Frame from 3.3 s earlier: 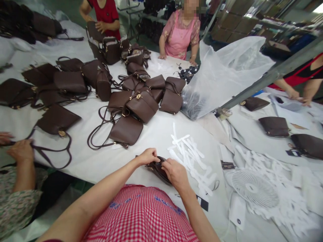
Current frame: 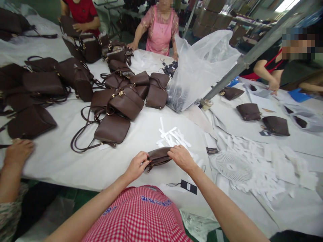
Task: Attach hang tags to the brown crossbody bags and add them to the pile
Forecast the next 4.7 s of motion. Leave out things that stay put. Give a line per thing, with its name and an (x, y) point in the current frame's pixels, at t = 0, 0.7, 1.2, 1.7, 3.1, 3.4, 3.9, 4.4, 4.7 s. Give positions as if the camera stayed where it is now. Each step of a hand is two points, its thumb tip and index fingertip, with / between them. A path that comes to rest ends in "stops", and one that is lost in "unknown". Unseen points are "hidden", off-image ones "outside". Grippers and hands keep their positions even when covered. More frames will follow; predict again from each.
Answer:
small brown zippered bag: (159, 157) (160, 158) (159, 157) (153, 170) (156, 177) (154, 175) (151, 173) (147, 172) (145, 173)
left hand: (149, 161)/(147, 166) (146, 159)/(143, 164) (146, 158)/(144, 163) (139, 157)/(137, 161) (150, 164)/(148, 169) (149, 168)/(147, 171) (145, 177)/(147, 166) (137, 169)/(139, 161) (139, 170)/(142, 161)
right hand: (170, 156)/(171, 157) (177, 154)/(177, 155) (178, 152)/(175, 153) (173, 166)/(170, 164) (172, 184)/(170, 177) (172, 179)/(170, 177) (167, 175)/(164, 171) (164, 171)/(159, 168) (148, 171)/(144, 166)

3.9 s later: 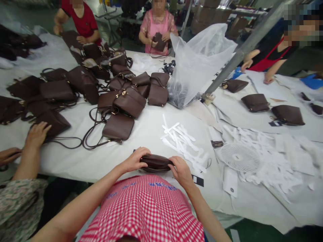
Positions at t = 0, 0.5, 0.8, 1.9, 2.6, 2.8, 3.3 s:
small brown zippered bag: (155, 163) (158, 163) (158, 165) (167, 171) (169, 168) (168, 168) (169, 163)
left hand: (150, 166)/(152, 157) (143, 160)/(144, 154) (145, 161)/(147, 153) (151, 168)/(153, 165) (151, 165)/(153, 163) (151, 164)/(153, 159) (154, 163)/(155, 159)
right hand: (170, 165)/(168, 161) (168, 161)/(163, 158) (152, 161)/(149, 158) (153, 162)/(154, 164) (154, 160)/(155, 163) (154, 160)/(155, 161) (169, 160)/(167, 161)

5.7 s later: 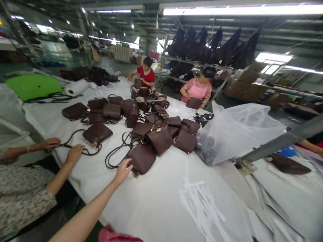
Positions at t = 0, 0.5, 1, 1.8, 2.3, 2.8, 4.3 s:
brown crossbody bag with gold charm: (160, 140) (161, 136) (167, 150) (173, 217) (172, 212) (199, 229) (165, 219)
black hang tag with string: outside outside outside outside outside outside (181, 193)
left hand: (132, 166)/(133, 160) (156, 132)/(153, 127) (162, 148)/(161, 145) (153, 204)/(160, 194) (144, 207)/(145, 196) (184, 231)/(188, 219) (156, 205)/(158, 207)

